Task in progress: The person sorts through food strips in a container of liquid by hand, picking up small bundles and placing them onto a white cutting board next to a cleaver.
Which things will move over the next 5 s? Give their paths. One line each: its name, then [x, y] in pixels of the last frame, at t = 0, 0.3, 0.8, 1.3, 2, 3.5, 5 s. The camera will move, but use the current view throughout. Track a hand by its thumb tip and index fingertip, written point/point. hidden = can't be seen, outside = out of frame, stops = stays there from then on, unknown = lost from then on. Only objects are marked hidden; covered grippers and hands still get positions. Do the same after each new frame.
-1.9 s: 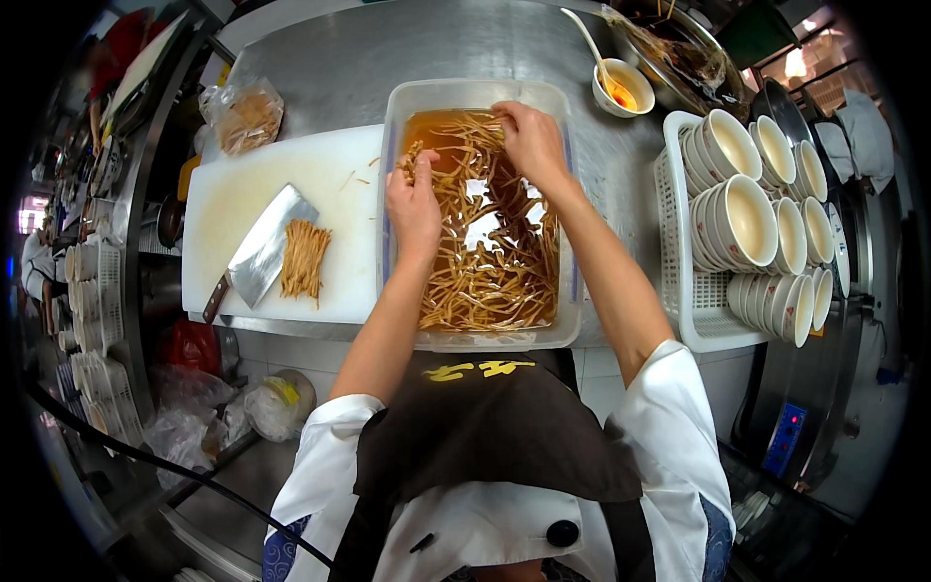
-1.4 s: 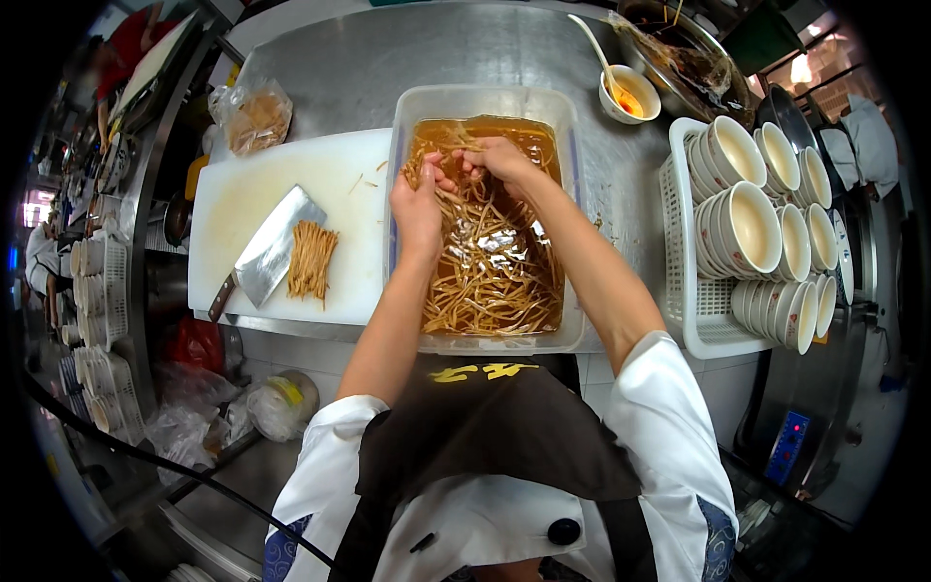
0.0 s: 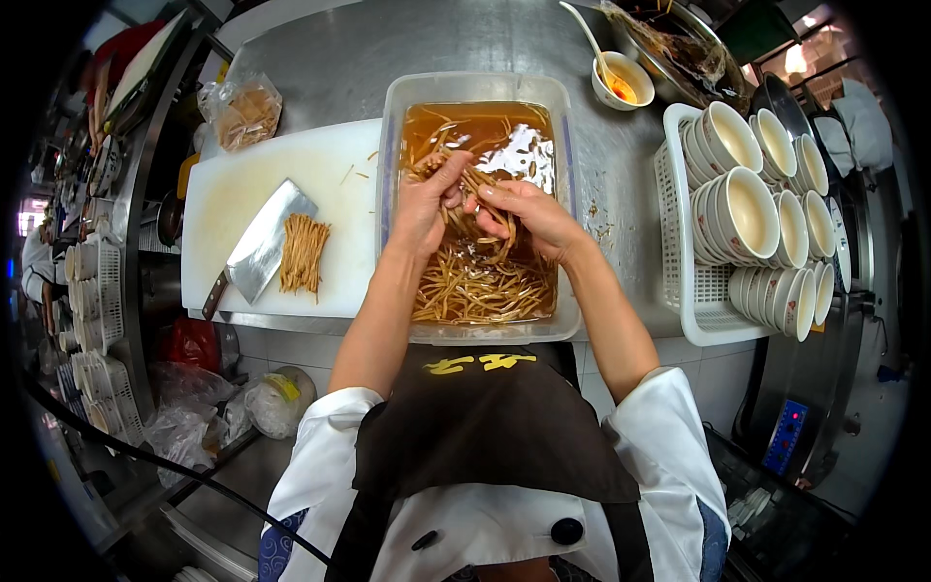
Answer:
bundle of tan food strips: [454, 189] [415, 174] [456, 178] [440, 181] [457, 176] [454, 180] [463, 177]
left hand: [460, 158]/[464, 156] [387, 137]/[411, 143] [478, 162]/[477, 167] [442, 147]/[448, 148] [478, 164]/[475, 165] [476, 163]/[470, 161] [485, 165]/[483, 166]
right hand: [483, 188]/[472, 212] [512, 182]/[498, 201] [499, 179]/[486, 194] [496, 183]/[484, 198] [487, 185]/[490, 193] [488, 172]/[485, 164] [495, 198]/[488, 145]

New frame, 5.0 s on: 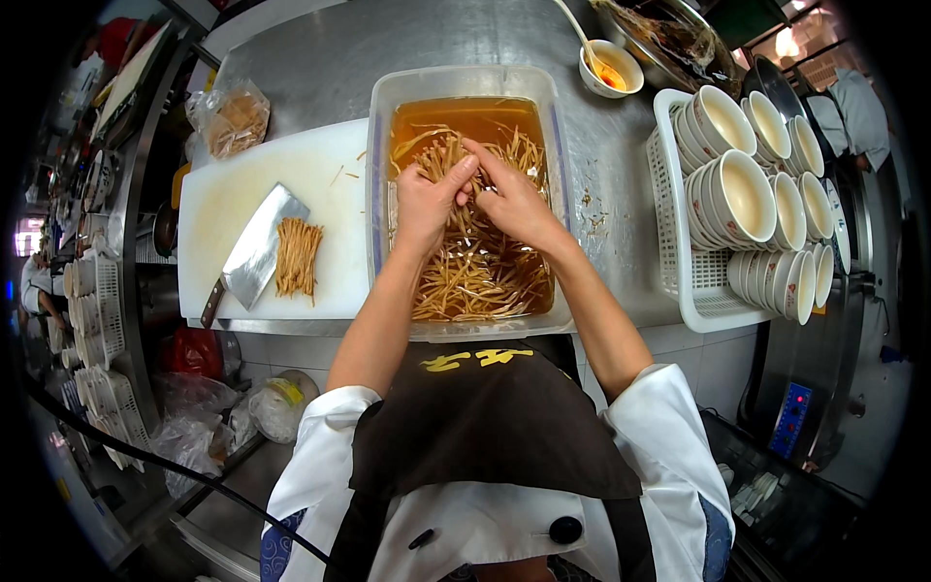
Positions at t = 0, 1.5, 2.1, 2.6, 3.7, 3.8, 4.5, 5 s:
bundle of tan food strips: [451, 172] [446, 167] [452, 167] [464, 173] [485, 193] [487, 195] [486, 200] [451, 177]
left hand: [472, 159]/[471, 160] [472, 163]/[476, 165] [471, 163]/[475, 171] [479, 172]/[480, 177] [468, 204]/[484, 191] [470, 206]/[483, 199] [466, 206]/[498, 186] [473, 160]/[470, 154]
right hand: [485, 191]/[476, 139] [483, 163]/[475, 142] [488, 156]/[492, 149] [495, 163]/[494, 153] [514, 186]/[514, 186] [515, 188]/[515, 187] [521, 185]/[523, 178] [608, 188]/[606, 183]

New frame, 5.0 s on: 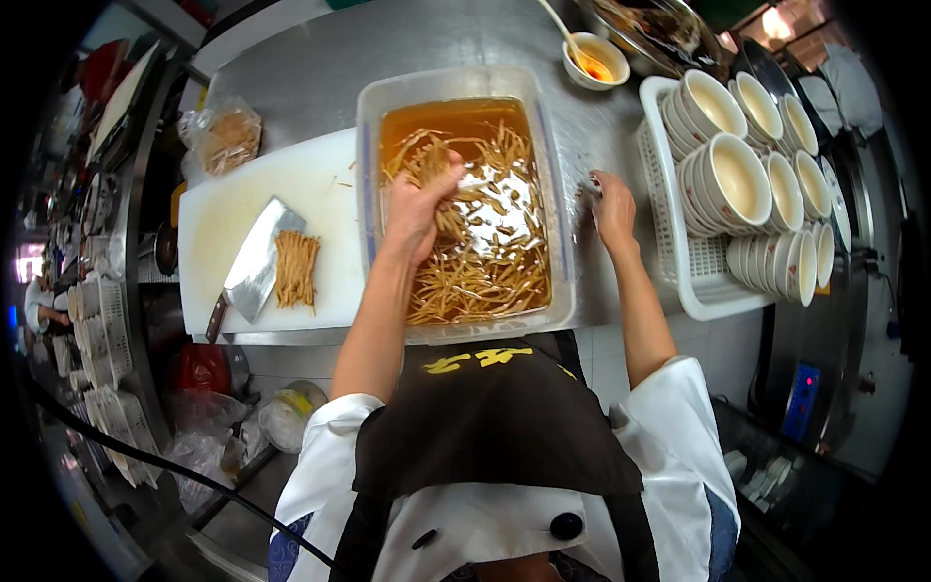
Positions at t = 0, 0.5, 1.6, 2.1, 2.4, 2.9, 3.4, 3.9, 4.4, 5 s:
bundle of tan food strips: [436, 182] [424, 182] [374, 160] [370, 162] [331, 180] [386, 176] [358, 173] [354, 178] [290, 253] [297, 256]
left hand: [457, 164]/[454, 158] [416, 150]/[437, 154] [392, 151]/[393, 154] [390, 146]/[397, 152] [338, 159]/[353, 166] [403, 161]/[406, 162] [363, 151]/[387, 166] [356, 155]/[380, 172] [306, 244]/[292, 245] [323, 271]/[313, 274]
right hand: [598, 180]/[596, 175] [485, 141]/[487, 114] [439, 133]/[429, 125] [410, 123]/[402, 109] [414, 127]/[416, 128] [422, 190]/[422, 184] [406, 167]/[385, 164] [401, 180]/[393, 189] [437, 183]/[437, 164] [407, 228]/[417, 215]

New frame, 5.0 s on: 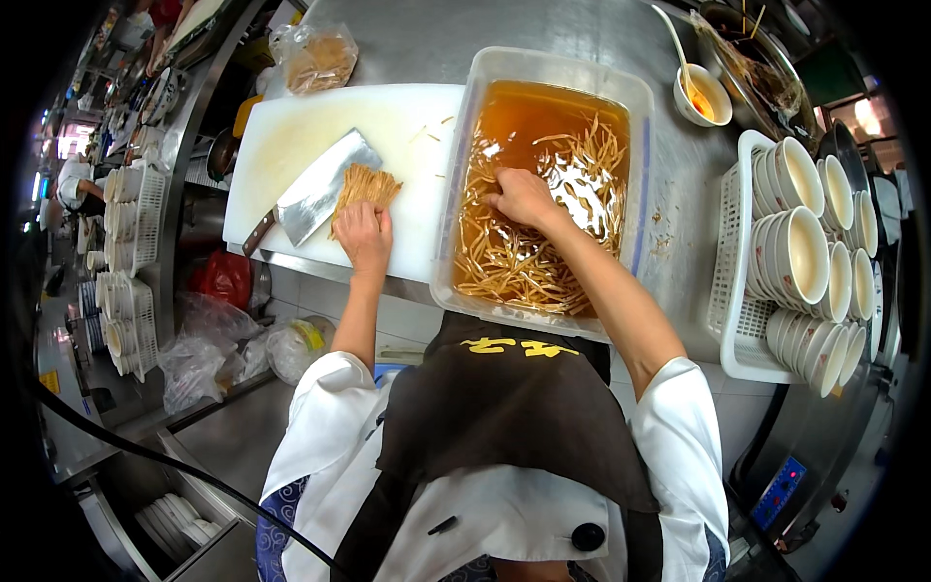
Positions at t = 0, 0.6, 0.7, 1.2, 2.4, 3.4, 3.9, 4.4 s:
bundle of tan food strips: hidden [533, 193] [540, 195] [559, 199] [569, 196] [570, 196] [568, 184] [564, 196]
left hand: [387, 213]/[377, 212] [477, 148]/[482, 147] [502, 146]/[507, 146] [471, 113]/[492, 116] [482, 122]/[489, 135] [531, 164]/[521, 164] [542, 176]/[544, 181] [543, 175]/[547, 174]
right hand: [486, 196]/[499, 187] [535, 166]/[518, 167] [540, 167]/[524, 167] [559, 179]/[548, 181] [582, 171]/[567, 167] [618, 161]/[606, 163] [618, 169]/[613, 165] [610, 174]/[602, 173]

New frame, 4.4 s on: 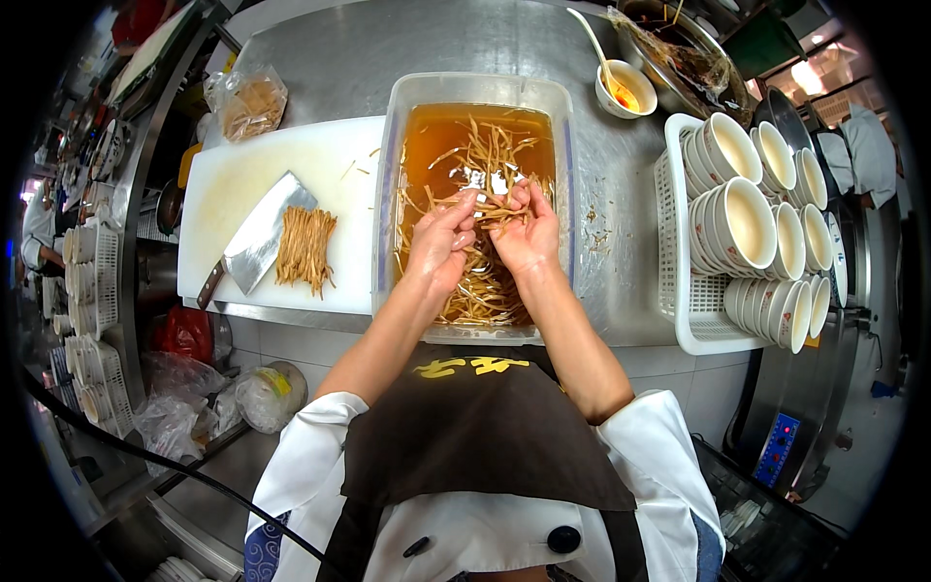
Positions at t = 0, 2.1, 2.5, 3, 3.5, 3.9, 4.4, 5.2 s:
bundle of tan food strips: [492, 211] [462, 201] [460, 201] [455, 210] [449, 204] [435, 197] [432, 180] [458, 183]
left hand: [468, 194]/[472, 193] [456, 186]/[478, 177] [447, 183]/[473, 173] [439, 179]/[466, 173] [446, 181]/[468, 182] [416, 163]/[437, 172] [432, 178]/[457, 166] [453, 191]/[469, 199]
right hand: [535, 182]/[527, 182] [465, 198]/[463, 194] [469, 199]/[468, 197] [470, 200]/[470, 195] [465, 205]/[466, 197] [466, 201]/[474, 193] [478, 178]/[476, 167] [461, 187]/[455, 167]

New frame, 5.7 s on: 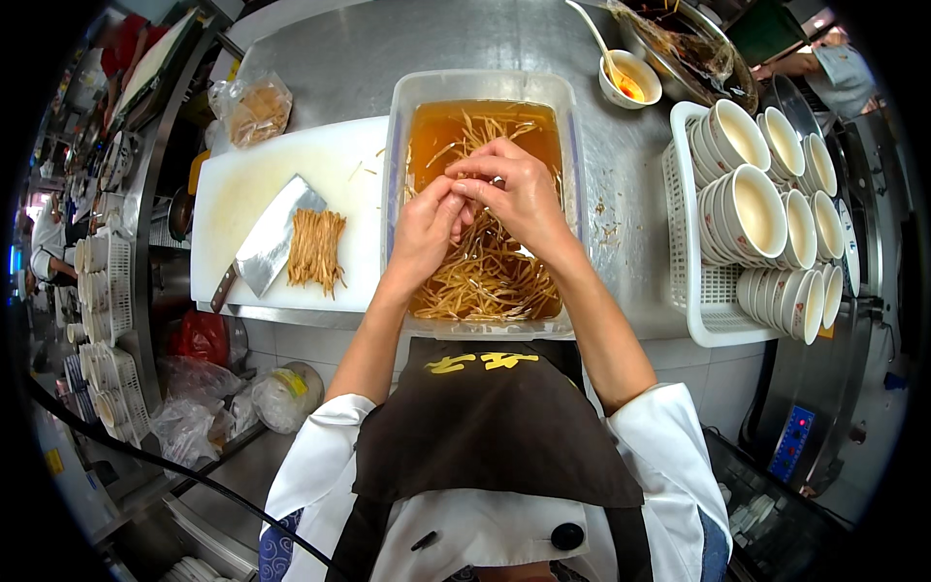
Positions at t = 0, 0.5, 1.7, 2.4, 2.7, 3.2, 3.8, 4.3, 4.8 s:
bundle of tan food strips: [465, 192] [479, 208] [432, 178] [410, 174] [415, 189] [411, 181] [361, 184] [399, 172] [390, 170]
left hand: [462, 195]/[474, 198] [483, 217]/[492, 217] [419, 161]/[437, 157] [402, 162]/[420, 153] [401, 163]/[418, 150] [402, 167]/[425, 171] [358, 177]/[376, 192] [411, 166]/[420, 171] [415, 163]/[414, 165]
right hand: [467, 183]/[463, 165] [479, 197]/[480, 187] [448, 171]/[449, 158] [438, 162]/[429, 161] [408, 187]/[400, 181] [440, 191]/[441, 187] [415, 195]/[425, 189] [444, 169]/[440, 173] [452, 194]/[451, 191]

